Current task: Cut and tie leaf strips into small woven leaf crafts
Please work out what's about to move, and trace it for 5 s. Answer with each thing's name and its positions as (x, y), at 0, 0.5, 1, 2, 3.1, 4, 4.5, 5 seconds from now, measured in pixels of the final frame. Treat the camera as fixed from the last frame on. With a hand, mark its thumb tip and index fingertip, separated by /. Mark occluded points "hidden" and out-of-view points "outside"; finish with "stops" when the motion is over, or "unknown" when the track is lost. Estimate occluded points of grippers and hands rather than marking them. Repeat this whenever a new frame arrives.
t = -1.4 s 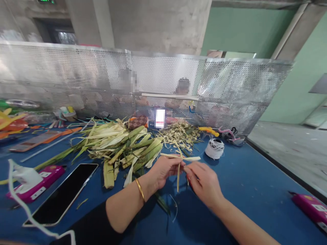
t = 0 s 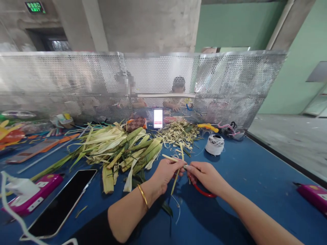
woven pale green leaf strips: (183, 163) (183, 157) (185, 164) (188, 164) (187, 171) (184, 166) stops
left hand: (188, 161)/(187, 166) (183, 157)/(183, 156) (189, 162)/(187, 165) (188, 160)/(192, 162) (195, 168)/(193, 180) (187, 163)/(189, 168) (190, 164)/(189, 167) (191, 167)/(191, 167)
right hand: (186, 164)/(190, 177) (190, 159)/(187, 156) (184, 167)/(178, 170) unknown

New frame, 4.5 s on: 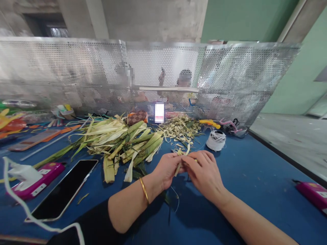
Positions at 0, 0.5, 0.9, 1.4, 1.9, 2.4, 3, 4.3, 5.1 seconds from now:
woven pale green leaf strips: (183, 157) (184, 157) (184, 157) (180, 155) (190, 160) (185, 154) (183, 152) (189, 160) (189, 159)
left hand: (191, 158)/(190, 160) (192, 160)/(192, 160) (191, 159)/(190, 158) (184, 157)/(184, 157) (194, 164)/(195, 167) (189, 157)/(187, 159) (186, 154)/(185, 156) (189, 163)/(190, 162) (188, 163)/(186, 159)
right hand: (188, 163)/(183, 163) (186, 165)/(183, 168) (188, 156)/(191, 162) (187, 165)/(180, 165) (192, 156)/(196, 163) (193, 156)/(189, 157) (187, 160)/(188, 169) (191, 163)/(193, 166) (190, 162)/(195, 166)

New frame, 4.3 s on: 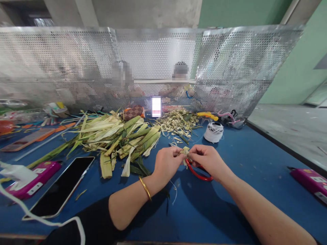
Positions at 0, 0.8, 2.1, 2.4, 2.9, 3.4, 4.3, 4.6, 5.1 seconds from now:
woven pale green leaf strips: (185, 152) (185, 152) (195, 164) (193, 167) (179, 149) (175, 150) (183, 154) (187, 156) (186, 162)
left hand: (186, 155)/(187, 155) (184, 156)/(183, 152) (200, 170)/(197, 175) (203, 171)/(197, 176) (186, 154)/(187, 157) (183, 145)/(181, 151) (186, 144)/(184, 158) (195, 159)/(188, 163) (196, 168)/(195, 171)
right hand: (188, 156)/(190, 159) (187, 155)/(191, 158) (189, 147)/(193, 154) (188, 148)/(190, 154) (181, 166)/(177, 168) (181, 170)/(176, 171) (189, 144)/(190, 152) (189, 146)/(193, 154) (185, 152)/(184, 154)

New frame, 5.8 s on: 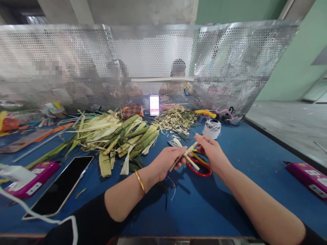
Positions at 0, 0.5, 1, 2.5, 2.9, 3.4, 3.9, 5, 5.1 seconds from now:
woven pale green leaf strips: (185, 154) (180, 144) (179, 144) (186, 153) (183, 152) (186, 152) (178, 142) (177, 146) (182, 154)
left hand: (191, 148)/(191, 159) (186, 143)/(187, 150) (183, 145)/(182, 146) (192, 162)/(186, 170) (186, 147)/(189, 157) (190, 150)/(187, 161) (183, 144)/(181, 142) (184, 144)/(183, 151) (192, 154)/(188, 162)
right hand: (192, 136)/(192, 141) (194, 139)/(195, 143) (180, 155)/(185, 167) (183, 148)/(187, 155) (195, 136)/(193, 137) (185, 143)/(189, 150) (182, 149)/(188, 158) (185, 150)/(187, 154) (187, 147)/(187, 148)

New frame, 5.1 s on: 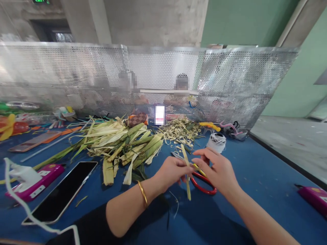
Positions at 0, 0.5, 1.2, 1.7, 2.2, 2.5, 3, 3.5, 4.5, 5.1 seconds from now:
woven pale green leaf strips: (188, 167) (192, 169) (187, 161) (186, 156) (188, 159) (189, 160) (184, 155) (184, 158) (185, 153) (188, 157)
left hand: (197, 168)/(193, 176) (201, 168)/(197, 176) (184, 159)/(191, 160) (190, 159)/(192, 157) (192, 161)/(192, 158) (196, 163)/(195, 160) (187, 159)/(187, 154) (190, 159)/(188, 156) (188, 156)/(186, 159) (190, 158)/(190, 161)
right hand: (193, 160)/(192, 161) (197, 157)/(196, 159) (192, 162)/(190, 166) (186, 169)/(179, 168) (190, 162)/(189, 164) (190, 159)/(193, 162) (191, 159)/(190, 159) (189, 164)/(181, 166) (191, 160)/(190, 159) (190, 162)/(192, 166)

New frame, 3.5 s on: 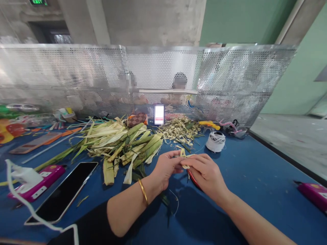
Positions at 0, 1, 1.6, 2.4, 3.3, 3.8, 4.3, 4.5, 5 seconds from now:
woven pale green leaf strips: (183, 157) (184, 152) (187, 156) (191, 159) (187, 158) (189, 161) (192, 165) (191, 164) (191, 169)
left hand: (189, 158)/(187, 155) (187, 155)/(185, 158) (189, 157)/(189, 160) (195, 160)/(193, 166) (188, 161)/(186, 162) (190, 164)/(191, 164) (191, 166)/(195, 167) (190, 166)/(194, 165) (190, 170)/(194, 172)
right hand: (188, 163)/(181, 165) (190, 159)/(189, 158) (189, 161)/(191, 165) (193, 155)/(195, 162) (188, 157)/(192, 160) (189, 164)/(193, 157) (192, 168)/(190, 160) (190, 165)/(191, 159) (189, 164)/(193, 166)

